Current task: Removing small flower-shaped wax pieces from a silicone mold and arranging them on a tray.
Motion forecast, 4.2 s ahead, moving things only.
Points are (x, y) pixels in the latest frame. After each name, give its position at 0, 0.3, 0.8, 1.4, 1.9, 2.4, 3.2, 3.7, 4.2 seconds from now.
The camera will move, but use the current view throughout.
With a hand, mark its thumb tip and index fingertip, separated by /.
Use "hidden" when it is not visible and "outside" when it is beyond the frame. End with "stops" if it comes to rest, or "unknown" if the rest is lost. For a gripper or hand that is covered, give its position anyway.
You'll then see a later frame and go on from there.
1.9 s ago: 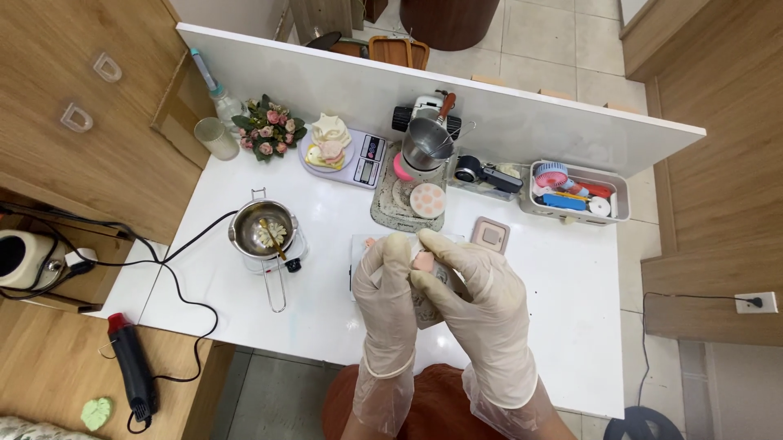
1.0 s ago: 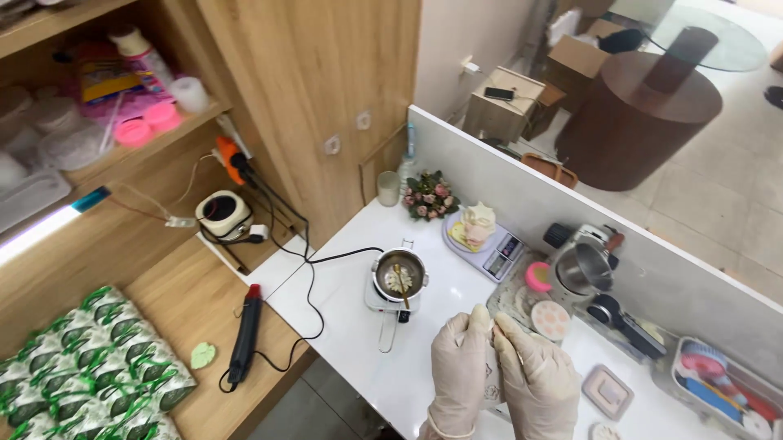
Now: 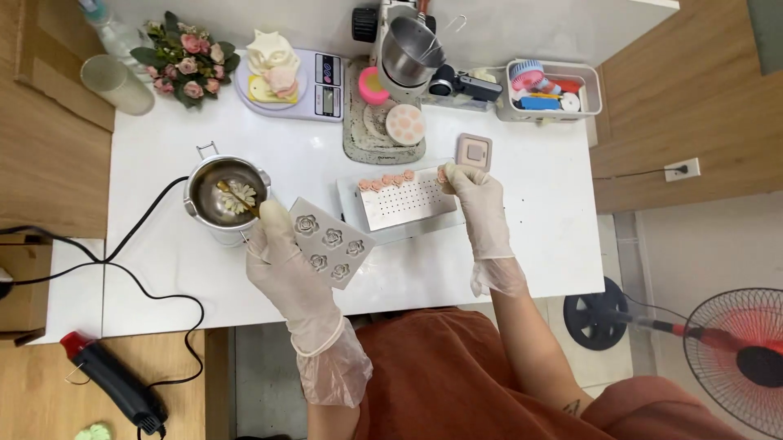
gray rectangular six-rose silicone mold: (324, 243) (344, 242) (339, 240) (346, 242) (346, 245) (343, 254) (468, 181) (508, 174) (533, 170)
small pink wax rose: (443, 175) (430, 178) (428, 176) (423, 179) (422, 178) (403, 168) stops
left hand: (267, 211)/(293, 221) (289, 207)/(313, 217) (284, 204)/(307, 217) (292, 207)/(315, 220) (294, 208)/(318, 224) (294, 214)/(322, 227) (431, 163)/(440, 161) unknown
right hand: (448, 166)/(440, 176) (434, 170)/(430, 178) (426, 179)/(433, 171) (422, 188)/(427, 173) (421, 186)/(426, 170) (426, 191)/(434, 169) (511, 172)/(476, 166) unknown

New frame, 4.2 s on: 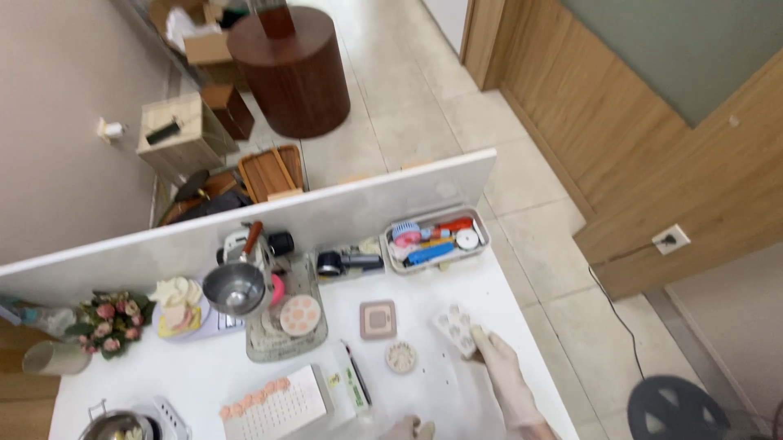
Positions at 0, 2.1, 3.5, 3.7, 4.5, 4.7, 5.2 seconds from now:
gray rectangular six-rose silicone mold: (456, 329) (471, 337) stops
round white silicone flower mold: (300, 315) (300, 315) hidden hidden outside outside outside
right hand: (474, 331)/(467, 342) (461, 370)/(464, 365) (345, 344)/(390, 305) (400, 397)/(465, 370) outside outside outside

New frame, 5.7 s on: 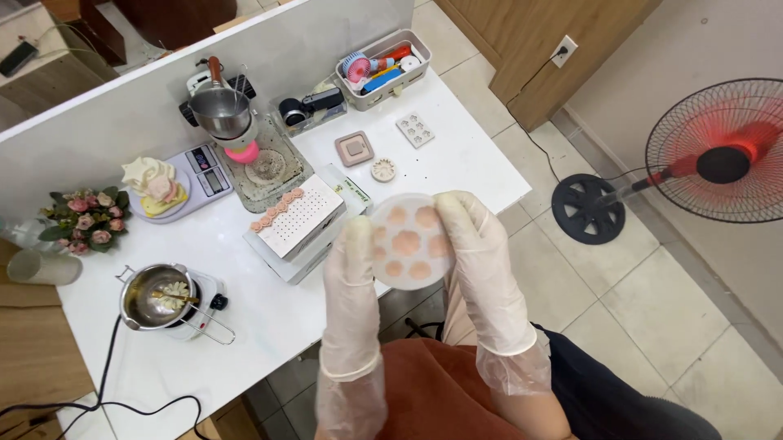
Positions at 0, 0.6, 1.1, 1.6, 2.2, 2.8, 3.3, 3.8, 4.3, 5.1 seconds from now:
round white silicone flower mold: (407, 242) (390, 247) (405, 251) (411, 268) (424, 276) (418, 291) (428, 297) (446, 286) (397, 233) (406, 230)
pink wax flower: hidden (347, 227) (361, 232) (380, 246) (390, 255) (389, 265) (391, 268) (400, 260) (354, 243) (368, 255)
left hand: (354, 222)/(377, 211) (323, 235)/(338, 227) (337, 242)/(353, 232) (361, 230)/(375, 241) (375, 232)/(383, 249) (370, 247)/(381, 269) (366, 249)/(381, 249) (375, 240)/(390, 257) (331, 226)/(352, 216) (340, 254)/(358, 235)
right hand: (448, 203)/(430, 203) (369, 241)/(373, 202) (385, 228)/(399, 182) (384, 217)/(384, 228) (400, 219)/(404, 238) (397, 229)/(403, 247) (401, 226)/(404, 248) (401, 218)/(405, 238) (388, 218)/(393, 196) (359, 265)/(367, 225)

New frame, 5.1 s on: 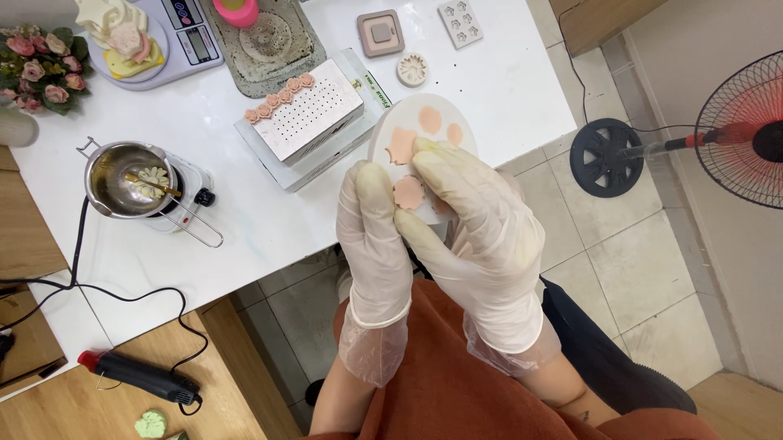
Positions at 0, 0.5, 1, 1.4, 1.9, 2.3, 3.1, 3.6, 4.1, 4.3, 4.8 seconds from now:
round white silicone flower mold: (422, 156) (418, 163) (421, 167) (427, 161) (430, 150) (417, 150) (425, 167) (416, 182) (364, 201) (338, 213) (314, 231)
pink wax flower: (409, 192) (419, 205) (426, 203) (434, 193) (442, 167) (429, 168) (469, 140) (462, 159) (402, 148) (365, 88) (330, 81)
left hand: (369, 183)/(391, 161) (384, 199)/(400, 196) (399, 192)/(405, 209) (409, 180)/(411, 200) (400, 162)/(412, 179) (361, 160)/(387, 140) (368, 172)/(384, 152) (361, 187)/(377, 173) (322, 204)/(339, 197) (297, 218)/(316, 210) (274, 239)/(295, 231)
right hand: (397, 205)/(430, 157) (404, 217)/(431, 163) (415, 206)/(441, 157) (422, 196)/(448, 156) (445, 171)/(453, 149) (441, 171)/(468, 127) (486, 140)/(498, 115) (458, 176)/(464, 129) (399, 157)/(394, 135) (363, 94)/(362, 84) (326, 87)/(328, 67)

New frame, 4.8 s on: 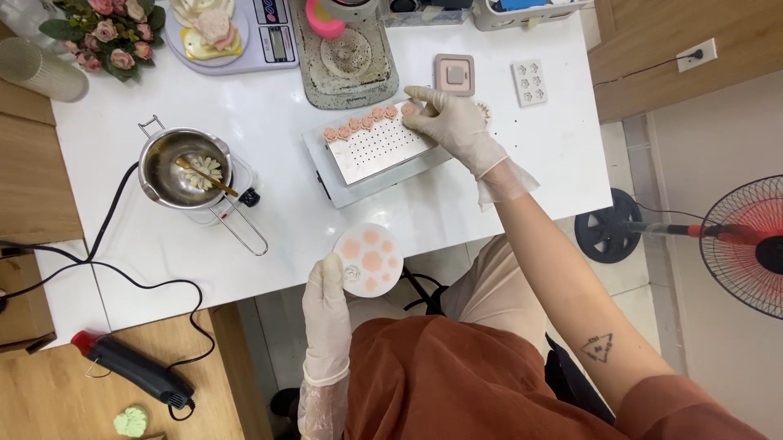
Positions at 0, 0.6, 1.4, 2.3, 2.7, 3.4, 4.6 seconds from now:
round white silicone flower mold: (367, 259) (373, 263) (371, 266) (365, 268) (366, 268) (367, 268) (536, 237)
pink wax flower: (409, 110) (401, 102) (401, 136) (335, 151) (333, 147) (332, 146) (389, 172)
left hand: (330, 262)/(344, 253) (339, 268)/(353, 263) (335, 271)/(350, 264) (328, 275)/(343, 265) (329, 275)/(344, 265) (330, 274)/(348, 266) (493, 223)/(498, 196)
right hand: (406, 116)/(408, 95) (404, 108)/(405, 91) (401, 136)/(404, 121) (342, 157)/(355, 156) (337, 156)/(349, 153) (337, 153)/(345, 146) (594, 228)/(576, 195)

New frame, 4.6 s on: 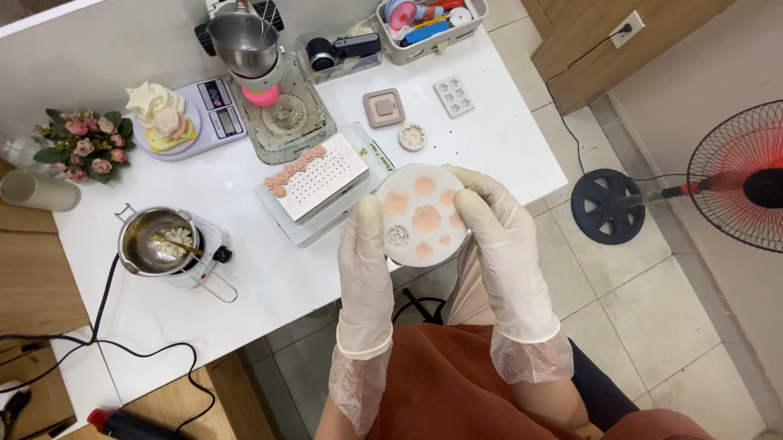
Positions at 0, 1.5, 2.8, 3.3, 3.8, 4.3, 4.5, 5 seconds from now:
round white silicone flower mold: (422, 215) (411, 232) (403, 250) (396, 253) (400, 257) (405, 222) (394, 205) (420, 220)
left hand: (369, 209)/(389, 190) (371, 210)/(395, 211) (378, 212)/(393, 225) (366, 217)/(386, 231) (373, 215)/(388, 241) (360, 213)/(377, 200) (353, 216)/(366, 198) (374, 221)/(391, 205)
right hand: (462, 194)/(451, 172) (413, 238)/(428, 190) (409, 234)/(413, 185) (388, 240)/(390, 203) (391, 229)/(392, 201) (417, 214)/(434, 170) (403, 231)/(427, 178) (439, 192)/(431, 164)

